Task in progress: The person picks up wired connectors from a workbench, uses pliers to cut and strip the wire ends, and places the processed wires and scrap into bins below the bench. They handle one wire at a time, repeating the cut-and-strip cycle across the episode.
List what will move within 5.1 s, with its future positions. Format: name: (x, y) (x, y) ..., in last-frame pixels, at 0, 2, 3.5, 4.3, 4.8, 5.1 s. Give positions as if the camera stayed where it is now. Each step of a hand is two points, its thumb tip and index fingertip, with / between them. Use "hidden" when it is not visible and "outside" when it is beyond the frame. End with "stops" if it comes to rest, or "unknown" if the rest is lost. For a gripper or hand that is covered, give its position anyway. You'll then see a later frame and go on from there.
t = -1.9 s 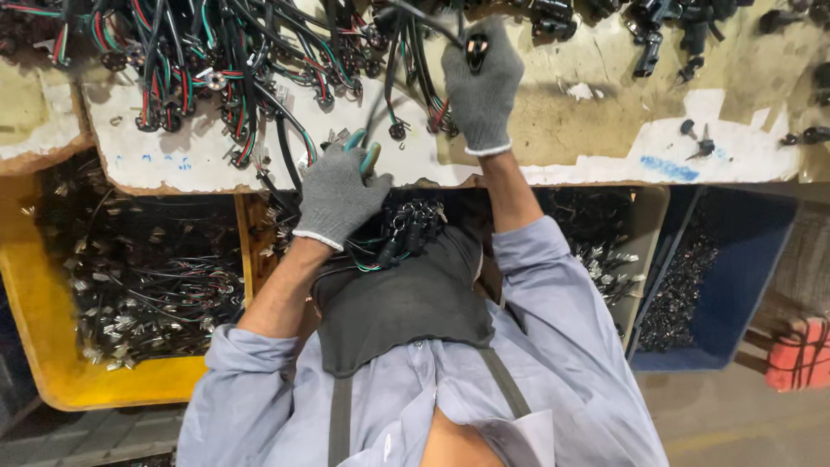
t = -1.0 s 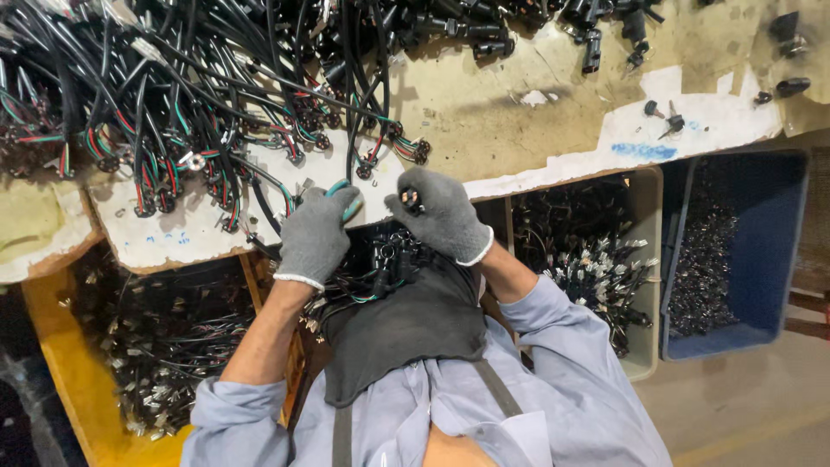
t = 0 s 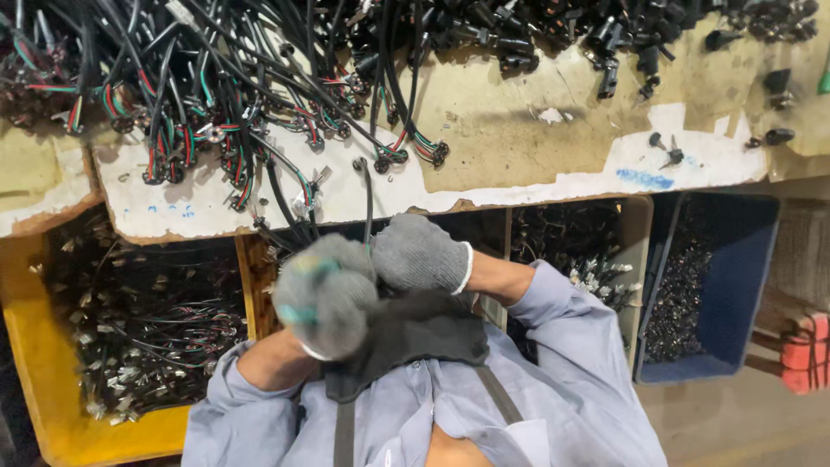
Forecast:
teal-handled pliers: (306, 291) (381, 163) (341, 180) (337, 198) (367, 224) (290, 285)
black cylindrical switch housing: hidden hidden (448, 187) (431, 222) (410, 244) (384, 270)
black cable with connector: hidden hidden hidden (350, 146) (397, 177) (379, 192)
left hand: (373, 297)/(378, 295) (383, 167)/(380, 166) (352, 188)/(349, 185) (343, 205)/(353, 193) (389, 235)/(390, 210) (376, 296)/(372, 281)
right hand: (377, 278)/(378, 261) (433, 51)/(455, 30) (433, 190)/(436, 185) (403, 219)/(419, 212) (388, 275)/(377, 213) (383, 278)/(386, 257)

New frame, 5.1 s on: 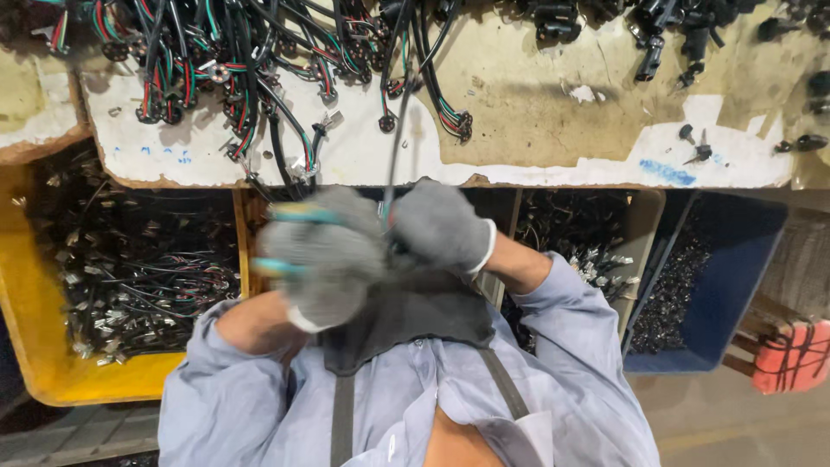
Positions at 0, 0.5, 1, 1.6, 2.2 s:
teal-handled pliers: (293, 241) (398, 102) (372, 132) (373, 161) (423, 292)
black cylindrical switch housing: hidden hidden outside (428, 197) hidden
black cable with connector: hidden hidden (393, 79) (433, 124) (398, 148)
left hand: (387, 263)/(384, 246) (418, 125)/(397, 116) (379, 139)/(375, 136) (409, 194)/(415, 173) (433, 302)/(437, 277)
right hand: (391, 244)/(397, 222) (398, 255)/(393, 217) outside (401, 223)/(413, 169) (415, 247)/(406, 219)

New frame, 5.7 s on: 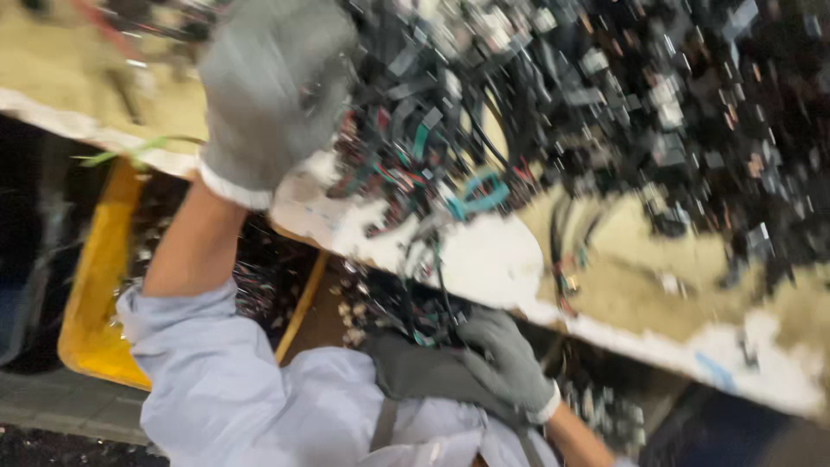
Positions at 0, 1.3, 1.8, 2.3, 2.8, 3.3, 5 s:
teal-handled pliers: (477, 195) (525, 277) (539, 272) (516, 278) (554, 369) outside (511, 204)
black cylindrical switch housing: hidden hidden (665, 239) (555, 343) (538, 356) hidden hidden
black cable with connector: hidden (569, 249) (579, 242) (591, 279) (578, 319) (451, 327) hidden
left hand: (365, 106)/(366, 84) (521, 280)/(520, 275) (521, 281)/(531, 275) (531, 312)/(535, 283) (555, 374)/(573, 355) outside (522, 219)/(497, 212)
right hand: (466, 358)/(462, 340) (599, 312)/(612, 307) (654, 249)/(672, 240) (543, 339)/(569, 320) (507, 375)/(524, 327) (474, 412)/(471, 373) unknown

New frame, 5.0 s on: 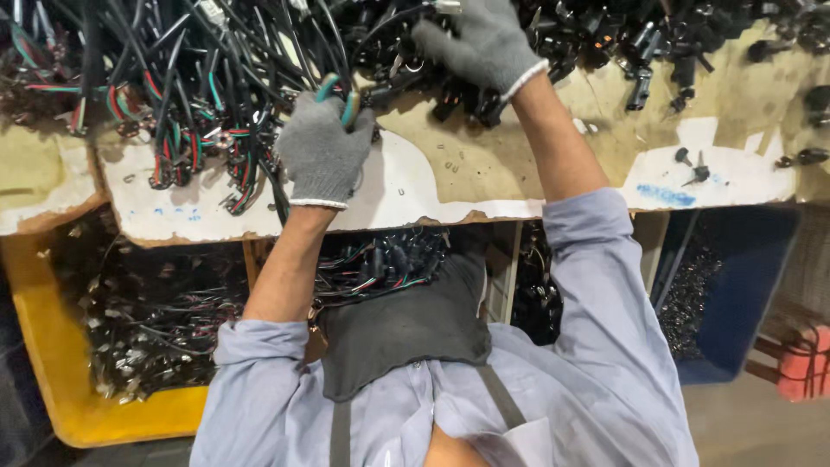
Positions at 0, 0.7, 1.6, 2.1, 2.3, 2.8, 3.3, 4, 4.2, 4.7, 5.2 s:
teal-handled pliers: (338, 100) (372, 183) (319, 215) (233, 250) (338, 178) (313, 169) (370, 230) (342, 171) (310, 169) (360, 173) (377, 208)
black cylindrical switch housing: hidden (496, 124) (472, 205) (458, 252) (456, 249) (457, 242) (424, 243) hidden hidden hidden hidden
black cable with connector: hidden (369, 110) (339, 168) (256, 186) (266, 127) (306, 114) (359, 171) hidden hidden hidden hidden
black cylindrical switch housing: hidden hidden hidden hidden hidden hidden hidden hidden hidden (479, 129) (430, 234)
black cable with connector: hidden hidden hidden hidden hidden hidden hidden hidden hidden (323, 123) (392, 170)
left hand: (367, 112)/(340, 117) (382, 198)/(378, 189) (369, 244)/(365, 193) (319, 250)/(301, 208) (362, 185)/(360, 156) (357, 195)/(352, 152) (397, 251)/(404, 217) (369, 208)/(364, 197) (344, 184)/(317, 183) (370, 181)/(365, 176) (406, 241)/(415, 199)

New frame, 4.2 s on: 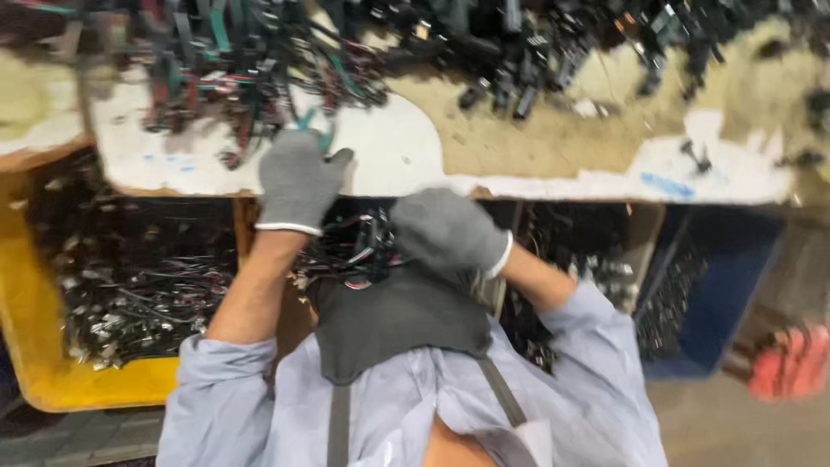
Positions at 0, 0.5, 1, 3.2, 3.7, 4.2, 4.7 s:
teal-handled pliers: (315, 130) (367, 138) (389, 165) hidden (271, 58) (341, 153) (353, 172)
black cylindrical switch housing: hidden (494, 98) (438, 200) hidden hidden hidden hidden
black cable with connector: hidden (332, 81) (406, 127) hidden hidden hidden hidden
black cylindrical switch housing: hidden hidden hidden (489, 76) (444, 191) (441, 199) (438, 207)
bunch of black cables: hidden (299, 47) (299, 47) hidden (349, 69) (360, 68) (360, 68)
left hand: (349, 148)/(320, 146) (377, 148)/(371, 142) (417, 201)/(428, 158) unknown
right hand: (403, 233)/(400, 211) (475, 100)/(490, 87) (410, 218)/(425, 177) (485, 90)/(487, 62) (434, 195)/(433, 195) (359, 271)/(363, 248) (407, 202)/(428, 197)

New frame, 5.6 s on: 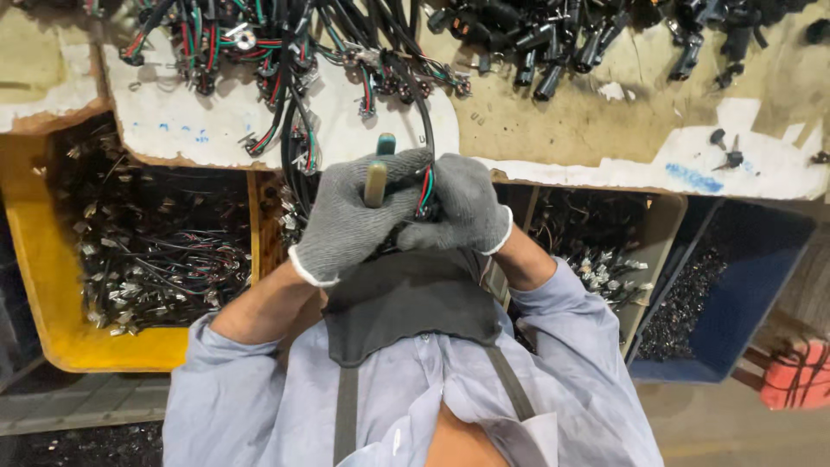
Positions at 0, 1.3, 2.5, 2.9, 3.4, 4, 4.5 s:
teal-handled pliers: (380, 169) (377, 99) (381, 328) (435, 406) (419, 83) (382, 126) (383, 117)
black cylindrical switch housing: hidden (465, 29) hidden hidden (406, 232) hidden hidden
black cable with connector: hidden hidden (350, 160) (356, 184) (370, 228) hidden hidden
left hand: (413, 198)/(417, 162) (390, 125)/(373, 109) (443, 320)/(457, 300) (467, 361)/(478, 341) (420, 89)/(418, 74) (389, 150)/(374, 128) (393, 153)/(386, 125)
right hand: (406, 240)/(413, 180) (454, 41)/(469, 14) (395, 255)/(394, 233) (391, 272)/(399, 248) (408, 265)/(409, 250) (445, 78)/(461, 47) (480, 96)/(507, 74)

